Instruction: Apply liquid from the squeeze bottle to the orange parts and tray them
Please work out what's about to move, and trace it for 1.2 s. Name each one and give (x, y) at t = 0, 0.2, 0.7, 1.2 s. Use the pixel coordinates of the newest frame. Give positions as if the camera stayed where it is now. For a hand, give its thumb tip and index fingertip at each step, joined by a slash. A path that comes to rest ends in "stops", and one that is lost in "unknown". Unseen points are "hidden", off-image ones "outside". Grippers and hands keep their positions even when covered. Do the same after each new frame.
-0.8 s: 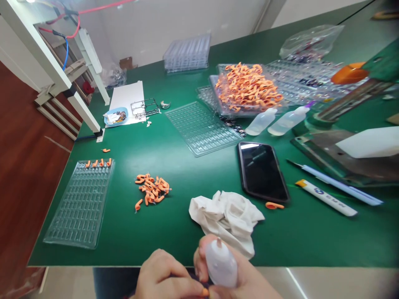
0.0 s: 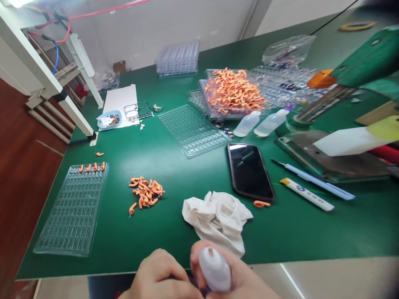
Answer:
translucent squeeze bottle: (214, 269) (235, 220) (216, 231) (256, 191)
white cloth: (218, 218) (211, 226) (201, 223) (212, 220)
small orange part: (186, 250) (184, 241) (185, 239) (187, 238)
right hand: outside/(198, 263) (207, 223)/(210, 211) (199, 224)/(204, 220) (231, 187)/(239, 183)

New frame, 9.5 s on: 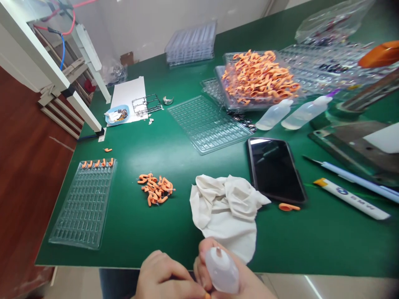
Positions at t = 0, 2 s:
translucent squeeze bottle: (222, 269) (266, 263)
small orange part: (207, 296) (197, 269)
left hand: outside/(206, 294) (194, 271)/(196, 270)
right hand: outside/(206, 267) (222, 252)/(231, 247)

